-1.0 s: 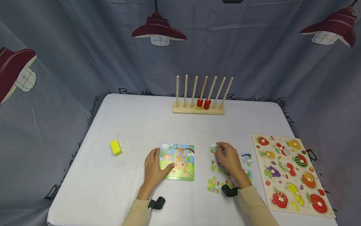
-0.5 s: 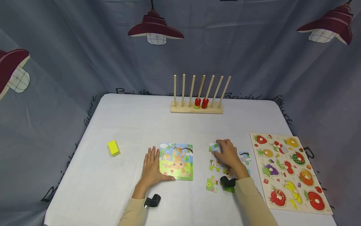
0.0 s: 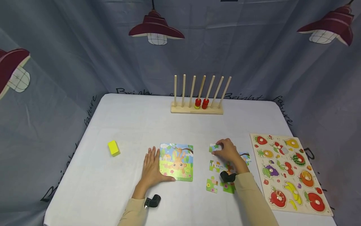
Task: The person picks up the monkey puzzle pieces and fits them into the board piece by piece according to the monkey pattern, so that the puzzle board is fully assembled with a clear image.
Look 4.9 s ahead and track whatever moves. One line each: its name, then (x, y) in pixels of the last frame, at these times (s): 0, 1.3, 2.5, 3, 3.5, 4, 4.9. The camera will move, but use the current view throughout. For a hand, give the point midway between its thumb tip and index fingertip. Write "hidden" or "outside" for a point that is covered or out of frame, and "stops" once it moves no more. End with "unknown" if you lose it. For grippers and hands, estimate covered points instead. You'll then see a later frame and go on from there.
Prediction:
sky corner puzzle piece with cloud: (215, 148) (194, 152) (166, 150) stops
right hand: (219, 148) (199, 149) (171, 148) (172, 148) (171, 148) (171, 148) (168, 159)

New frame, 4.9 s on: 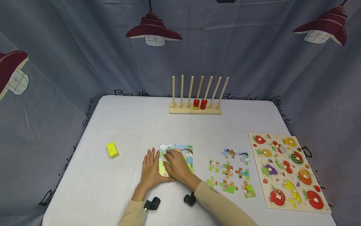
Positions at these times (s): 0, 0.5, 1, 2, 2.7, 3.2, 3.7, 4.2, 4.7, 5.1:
blue edge puzzle piece with branch: (228, 153) (228, 153) (228, 153) (228, 153) (229, 152) (229, 152) (228, 152) (226, 148) (209, 148) (185, 152)
right hand: (167, 160) (165, 164) (170, 158) (242, 147) (234, 153) (234, 152) (236, 150) (235, 146) (217, 146) (193, 151)

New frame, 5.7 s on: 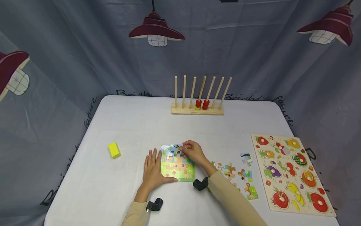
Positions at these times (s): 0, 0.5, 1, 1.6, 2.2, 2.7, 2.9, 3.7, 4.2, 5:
right hand: (184, 148) (183, 150) (184, 150) (183, 149) (183, 153) (196, 158) (218, 152) (255, 159) stops

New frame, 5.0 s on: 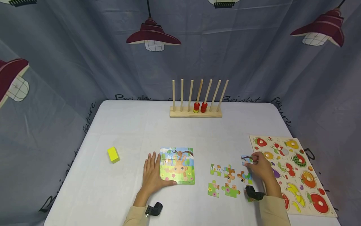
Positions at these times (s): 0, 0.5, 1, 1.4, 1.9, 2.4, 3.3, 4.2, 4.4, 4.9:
corner puzzle piece with curved branch: (247, 160) (246, 160) (224, 152) (195, 154) (188, 154) stops
right hand: (253, 161) (253, 159) (231, 150) (202, 152) (194, 153) (193, 153) (191, 154) (183, 166) stops

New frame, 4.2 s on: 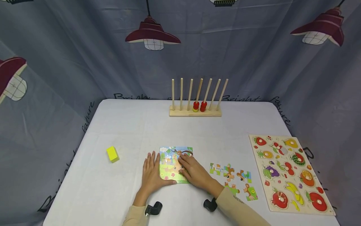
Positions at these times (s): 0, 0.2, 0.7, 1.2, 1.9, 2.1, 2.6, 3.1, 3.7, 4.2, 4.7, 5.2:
green notched edge puzzle piece: (215, 168) (215, 168) (215, 168) (215, 168) (215, 168) (215, 168) (216, 169) (216, 169) (216, 168) (216, 169) (209, 165) (185, 163)
right hand: (183, 165) (182, 166) (181, 166) (189, 163) (225, 169) (226, 169) (222, 170) (223, 171) (223, 171) (222, 169) (215, 165) (192, 161)

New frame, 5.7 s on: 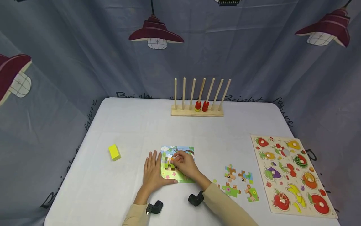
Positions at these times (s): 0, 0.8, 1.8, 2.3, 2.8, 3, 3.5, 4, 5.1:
right hand: (175, 160) (173, 161) (173, 162) (189, 160) (219, 156) (230, 158) (240, 170) (237, 174) (236, 170)

